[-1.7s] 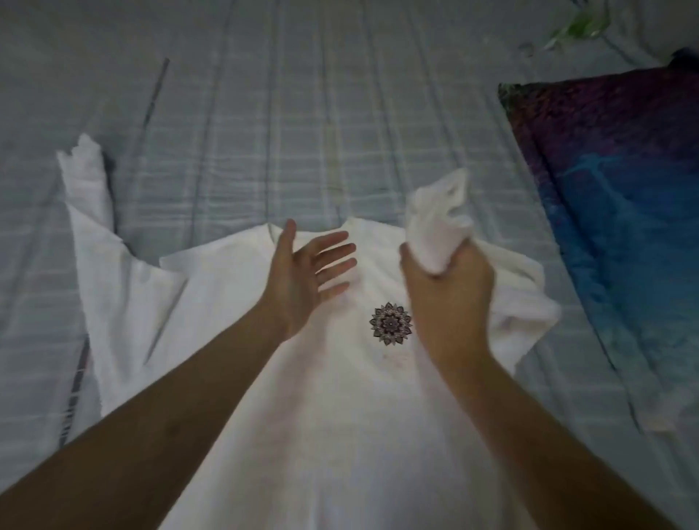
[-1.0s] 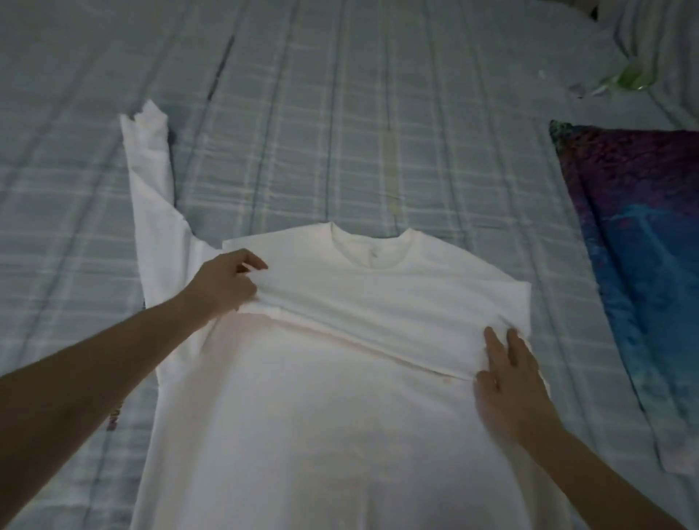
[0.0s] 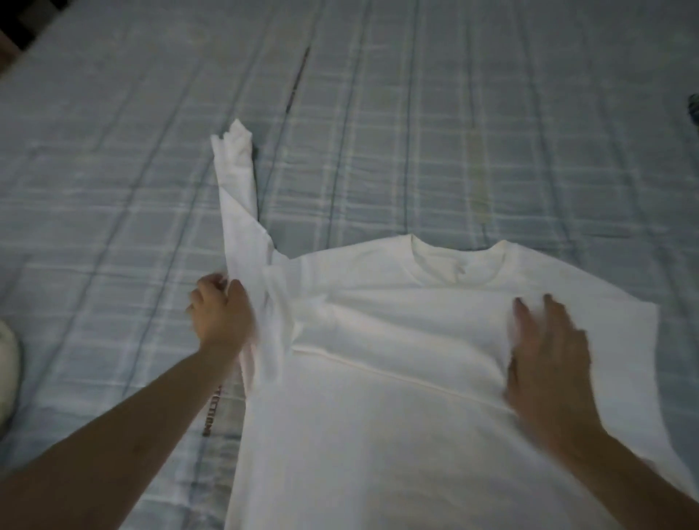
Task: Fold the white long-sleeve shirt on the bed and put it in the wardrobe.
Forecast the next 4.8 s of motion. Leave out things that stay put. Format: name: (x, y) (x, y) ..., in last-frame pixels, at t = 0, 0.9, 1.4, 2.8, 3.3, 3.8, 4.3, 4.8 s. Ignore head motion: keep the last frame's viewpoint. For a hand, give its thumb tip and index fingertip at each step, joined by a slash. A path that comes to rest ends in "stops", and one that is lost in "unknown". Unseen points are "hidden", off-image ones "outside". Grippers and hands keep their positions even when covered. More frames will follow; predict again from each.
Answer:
white long-sleeve shirt with mandala print: (437, 399) (373, 392) (396, 383) (465, 425) (467, 417) (469, 389) (479, 378) (473, 407)
left hand: (236, 282)/(228, 284) (92, 285)/(131, 276) (87, 301)/(145, 305) (331, 361)/(329, 316) (357, 322)/(346, 280) (368, 304)/(365, 281) (359, 268)/(386, 263) (350, 296)/(364, 272)
right hand: (516, 368)/(523, 310) (291, 361)/(301, 312) (287, 399)/(302, 318) (666, 324)/(673, 318) (599, 379)/(595, 349) (588, 338)/(585, 336) (583, 280)/(586, 274) (627, 355)/(603, 306)

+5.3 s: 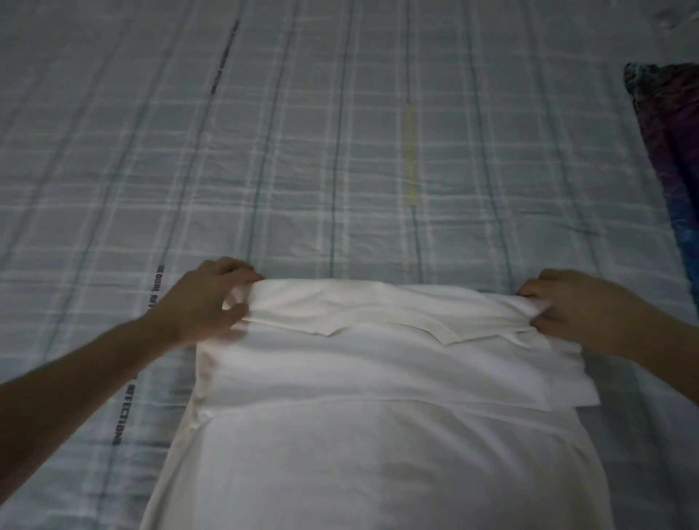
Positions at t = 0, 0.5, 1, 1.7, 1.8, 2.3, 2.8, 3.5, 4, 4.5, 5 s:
white long-sleeve shirt with mandala print: (384, 410) (391, 446) outside outside outside outside outside outside outside outside outside
left hand: (247, 305)/(260, 277) (219, 284)/(250, 271) (146, 491)/(188, 480) (233, 463)/(249, 403) (230, 474)/(248, 403) (208, 408)/(239, 387) outside outside/(237, 473) outside outside outside
right hand: (532, 328)/(515, 305) (579, 324)/(579, 312) outside (520, 509)/(515, 443) (533, 518)/(512, 441) (581, 487)/(581, 454) outside outside outside outside outside

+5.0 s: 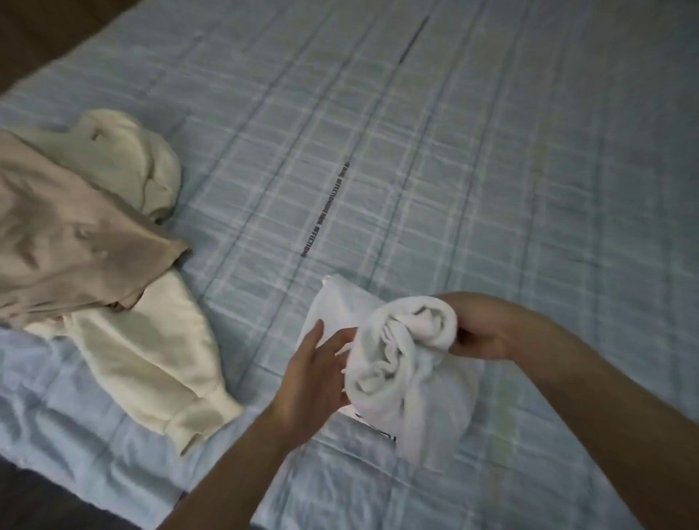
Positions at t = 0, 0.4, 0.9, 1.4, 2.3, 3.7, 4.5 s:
white long-sleeve shirt with mandala print: (393, 366) (372, 362) (386, 365) (377, 367) (381, 336) hidden hidden
left hand: (335, 323)/(372, 332) (354, 332)/(320, 318) (368, 346)/(400, 310) (350, 324)/(388, 292) (270, 323)/(304, 252) unknown
right hand: (406, 321)/(398, 325) (438, 351)/(422, 320) (407, 372)/(419, 340) (425, 350)/(427, 327) (480, 373)/(479, 290) unknown

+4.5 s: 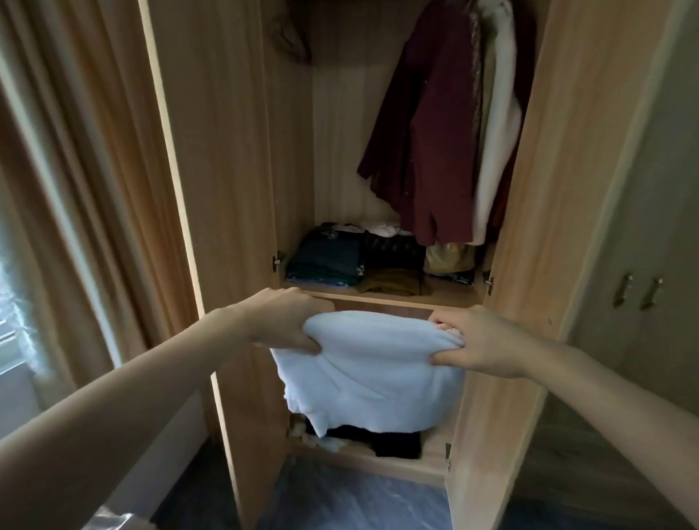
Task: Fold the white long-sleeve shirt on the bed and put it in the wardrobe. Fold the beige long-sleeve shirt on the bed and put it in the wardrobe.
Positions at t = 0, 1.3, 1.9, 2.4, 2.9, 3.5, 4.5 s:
white long-sleeve shirt with mandala print: (369, 369) (395, 236) (394, 271) (393, 278) (394, 277) (394, 255) hidden
left hand: (323, 348)/(331, 329) (374, 232)/(376, 225) (369, 286)/(379, 273) (391, 269)/(391, 261) (393, 273)/(392, 263) (388, 257)/(386, 246) (538, 525)/(589, 497)
right hand: (427, 361)/(435, 344) (422, 231)/(418, 218) (419, 289)/(412, 276) (397, 273)/(401, 270) (396, 269)/(402, 267) (401, 258)/(413, 249) outside

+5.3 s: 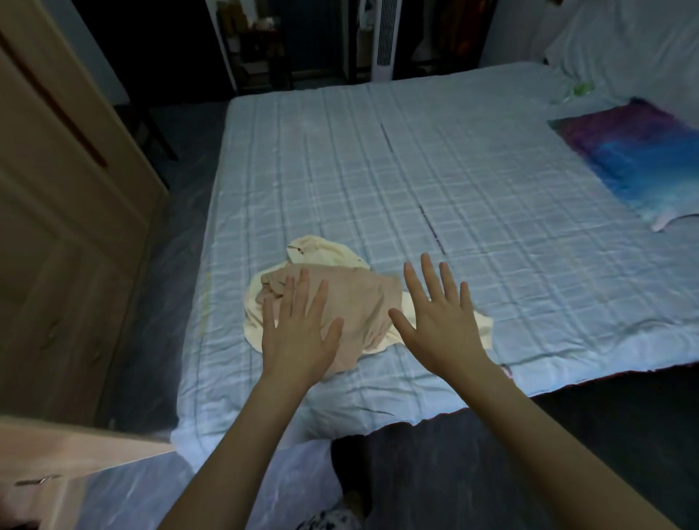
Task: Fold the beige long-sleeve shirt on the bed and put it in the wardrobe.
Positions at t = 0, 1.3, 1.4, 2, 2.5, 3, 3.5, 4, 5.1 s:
beige long-sleeve shirt: (341, 308) (339, 338) (339, 338) (365, 276) (416, 187) (387, 219) (394, 224) (370, 210) (479, 291)
left hand: (337, 320)/(319, 284) (330, 291)/(317, 278) (329, 290)/(317, 279) (336, 194)/(330, 196) (420, 166)/(407, 152) (396, 146)/(405, 151) (357, 146)/(336, 146) (341, 136)/(334, 140) (521, 222)/(500, 226)
right hand: (394, 308)/(410, 265) (364, 288)/(359, 273) (362, 285)/(359, 278) (394, 224)/(392, 228) (407, 130)/(407, 136) (400, 156)/(393, 154) (453, 148)/(458, 154) (477, 129)/(483, 135) (609, 203)/(590, 200)

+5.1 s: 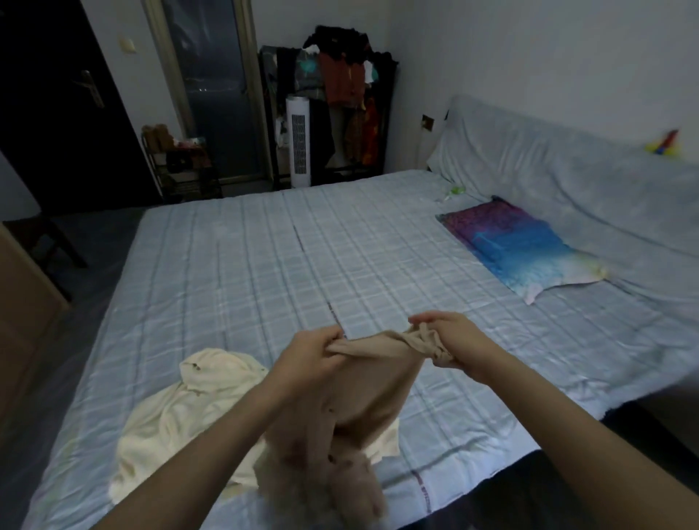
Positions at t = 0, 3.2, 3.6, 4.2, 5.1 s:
beige long-sleeve shirt: (344, 410) (430, 221) (433, 220) (412, 269) (369, 243)
left hand: (346, 349)/(332, 353) (353, 209)/(350, 209) (336, 220)/(329, 226) (317, 236)/(302, 251) (288, 278)/(299, 275)
right hand: (421, 321)/(410, 317) (504, 164)/(496, 173) unknown

